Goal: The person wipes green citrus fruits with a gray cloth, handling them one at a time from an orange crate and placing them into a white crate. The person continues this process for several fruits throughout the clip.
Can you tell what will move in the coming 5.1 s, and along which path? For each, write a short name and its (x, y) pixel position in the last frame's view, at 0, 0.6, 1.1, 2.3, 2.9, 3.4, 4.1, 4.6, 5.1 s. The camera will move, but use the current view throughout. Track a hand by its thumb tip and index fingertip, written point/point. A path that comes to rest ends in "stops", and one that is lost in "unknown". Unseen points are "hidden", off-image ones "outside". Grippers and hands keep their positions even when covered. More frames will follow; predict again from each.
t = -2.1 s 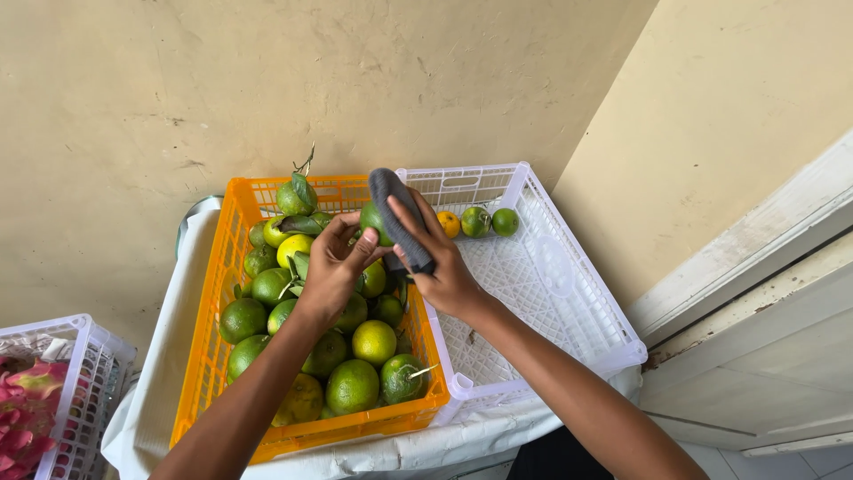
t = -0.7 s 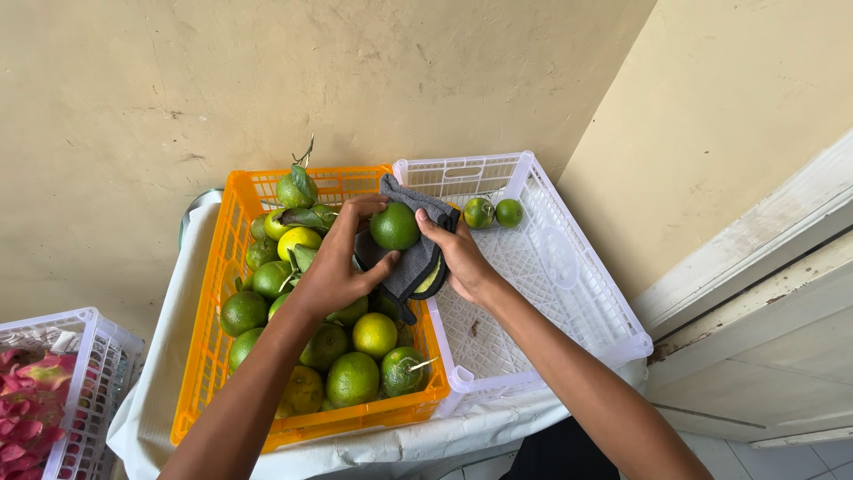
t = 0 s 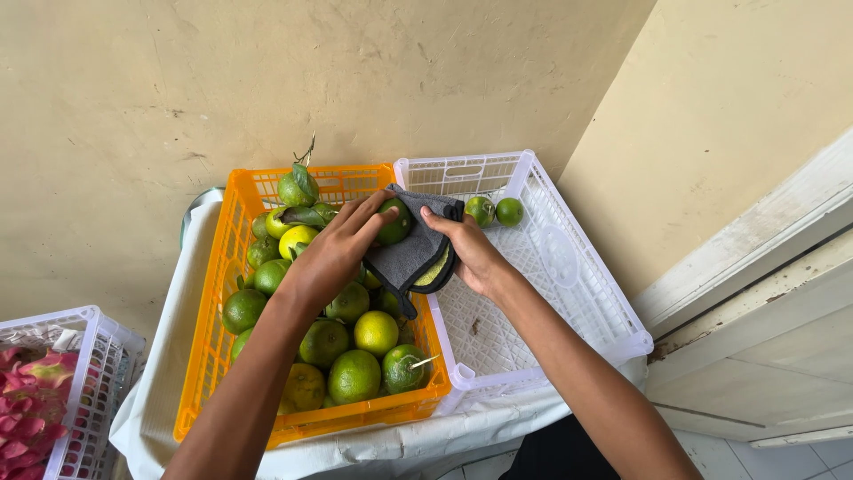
gray cloth: (414, 248) (396, 217) (419, 251) (421, 251) (420, 239) (383, 248) (576, 272) (587, 267) (587, 270)
green citrus fruit: (391, 221) (375, 216) (413, 232) (402, 233) (400, 224) (356, 197) (475, 250) (467, 238) (464, 239)
left hand: (380, 238)/(397, 211) (382, 237)/(353, 212) (401, 250)/(400, 201) (408, 255)/(387, 205) (401, 243)/(392, 201) (359, 213)/(338, 192) (471, 272)/(471, 237) (457, 247)/(455, 223) (470, 254)/(455, 219)
right hand: (413, 208)/(421, 210) (389, 245)/(384, 185) (426, 190)/(409, 187) (418, 207)/(403, 192) (427, 202)/(406, 184) (386, 252)/(367, 221) (595, 254)/(594, 227) (607, 239)/(611, 234) (610, 245)/(606, 236)

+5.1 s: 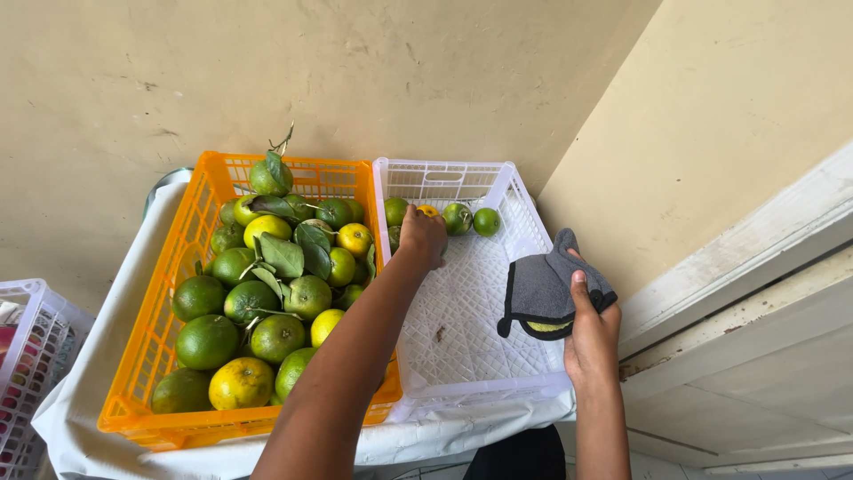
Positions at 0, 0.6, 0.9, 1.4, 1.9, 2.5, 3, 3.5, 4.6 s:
gray cloth: (550, 287) (551, 288) (551, 289) (480, 268) (400, 236) (430, 243) (393, 233) (417, 245) (436, 239)
green citrus fruit: (333, 212) (353, 220) (365, 226) (392, 237) (385, 242) (408, 246) (380, 233) (393, 231) (401, 228)
left hand: (442, 262)/(431, 225) (346, 218)/(331, 199) (342, 218)/(323, 214) (400, 254)/(394, 217) (391, 249)/(401, 221) (408, 269)/(413, 212) (371, 231)/(387, 222) (373, 227)/(378, 203) (398, 245)/(397, 199)
right hand: (574, 264)/(572, 255) (575, 260)/(572, 260) (580, 263)/(575, 262) (486, 277)/(485, 239) (397, 252)/(382, 210) (415, 217)/(428, 208) (385, 261)/(372, 215) (412, 242)/(415, 196) (450, 243)/(447, 227)

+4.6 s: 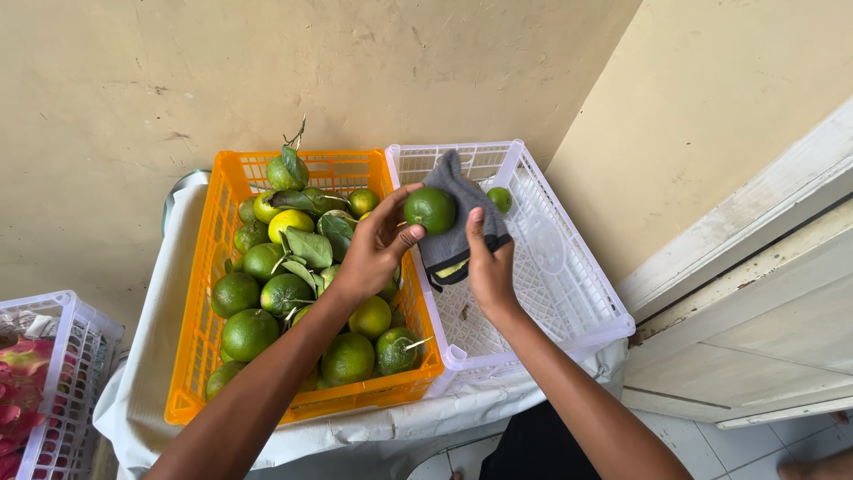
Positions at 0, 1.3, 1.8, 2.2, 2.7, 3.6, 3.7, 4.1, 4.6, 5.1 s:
gray cloth: (460, 220) (441, 221) (453, 231) (457, 242) (435, 211) (428, 208) (453, 207) (449, 223) (455, 226) (454, 235)
green citrus fruit: (429, 211) (415, 211) (426, 229) (434, 231) (409, 206) (401, 201) (423, 205) (414, 194) (427, 211) (436, 229)
left hand: (427, 228)/(421, 183) (413, 230)/(406, 181) (419, 245)/(427, 200) (429, 245)/(432, 194) (412, 217)/(404, 212) (408, 212)/(403, 183) (433, 228)/(421, 179) (413, 215)/(405, 168) (418, 225)/(420, 179) (415, 243)/(448, 207)
right hand: (475, 223)/(469, 208) (441, 235)/(437, 190) (453, 229)/(442, 223) (456, 211)/(447, 202) (431, 232)/(429, 188) (429, 243)/(420, 197) (447, 232)/(458, 186) (455, 228)/(455, 195) (457, 219)/(449, 214) (457, 213)/(447, 205)

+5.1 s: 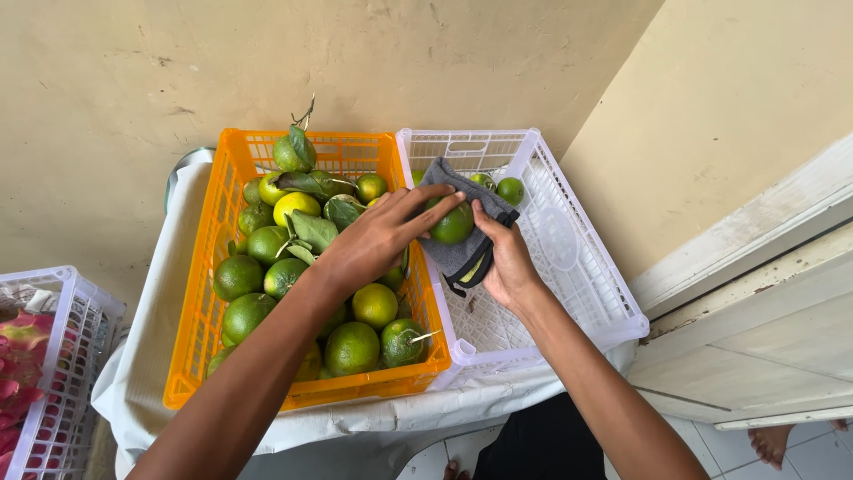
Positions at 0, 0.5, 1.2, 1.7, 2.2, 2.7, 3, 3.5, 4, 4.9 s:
gray cloth: (467, 227) (421, 187) (410, 182) (435, 179) (431, 178) (403, 178) (426, 173) (420, 179) (404, 183) (433, 184)
green citrus fruit: (449, 220) (405, 195) (390, 185) (413, 196) (416, 201) (379, 189) (399, 184) (397, 196) (381, 191) (401, 186)
left hand: (427, 234)/(464, 197) (396, 171)/(405, 203) (388, 175)/(400, 182) (411, 217)/(416, 163) (411, 214)/(426, 174) (365, 171)/(396, 183) (396, 176)/(392, 185) (370, 171)/(410, 203) (350, 171)/(402, 201) (408, 206)/(384, 161)
right hand: (472, 203)/(460, 194) (418, 209)/(417, 158) (410, 207)/(406, 157) (428, 189)/(425, 160) (434, 181)/(418, 189) (397, 218)/(384, 171) (423, 193)/(424, 145) (421, 197)/(413, 153) (408, 210)/(391, 174) (426, 183)/(416, 176)

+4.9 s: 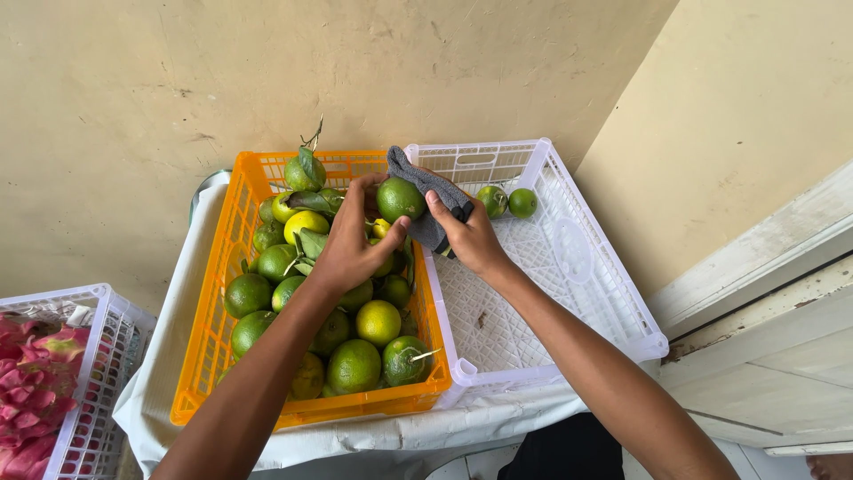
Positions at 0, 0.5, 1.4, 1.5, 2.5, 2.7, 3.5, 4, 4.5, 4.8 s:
gray cloth: (432, 197) (426, 193) (426, 188) (429, 189) (426, 194) (426, 196) (428, 204) (429, 217) stops
left hand: (406, 220)/(383, 177) (401, 220)/(393, 177) (368, 184)/(397, 185) (376, 190)/(400, 183) (421, 234)/(401, 195) (414, 214)/(388, 168) (381, 204)/(393, 168) (373, 221)/(420, 182) (390, 215)/(413, 185) (416, 245)/(412, 171)
right hand: (424, 197)/(416, 189) (421, 203)/(409, 168) (423, 200)/(416, 157) (428, 196)/(419, 157) (425, 201)/(413, 162) (424, 201)/(413, 162) (416, 183)/(404, 175) (426, 181)/(414, 191) (422, 181)/(410, 189) (424, 184)/(416, 197)

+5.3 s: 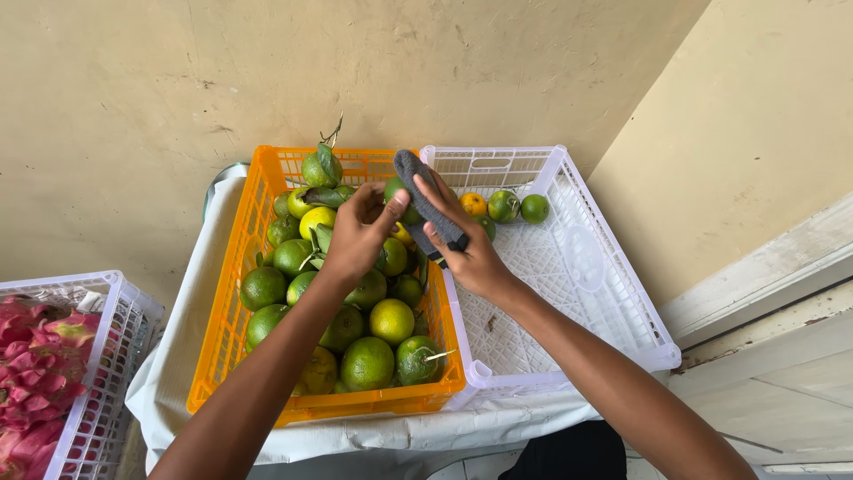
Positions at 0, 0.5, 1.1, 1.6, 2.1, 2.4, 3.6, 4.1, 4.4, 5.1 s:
gray cloth: (426, 204) (444, 191) (443, 192) (444, 193) (433, 194) (432, 197) (439, 200) (451, 206) (454, 212) (434, 211)
green citrus fruit: (401, 199) (417, 188) (416, 198) (419, 201) (418, 210) (417, 207) (412, 206) (425, 211) (426, 208) (403, 201)
left hand: (407, 197)/(402, 190) (406, 198)/(403, 191) (406, 206)/(393, 194) (416, 206)/(409, 178) (407, 195)/(424, 196) (408, 203)/(421, 205) (420, 206)/(428, 212) (424, 234)/(425, 176) (419, 233)/(420, 177) (420, 219)/(389, 178)
right hand: (427, 223)/(416, 175) (439, 209)/(439, 160) (438, 211)/(439, 162) (437, 214)/(437, 165) (432, 212)/(424, 165) (431, 219)/(413, 181) (430, 218)/(428, 199) (442, 194)/(432, 161) (437, 180)/(435, 170) (426, 216)/(418, 177)

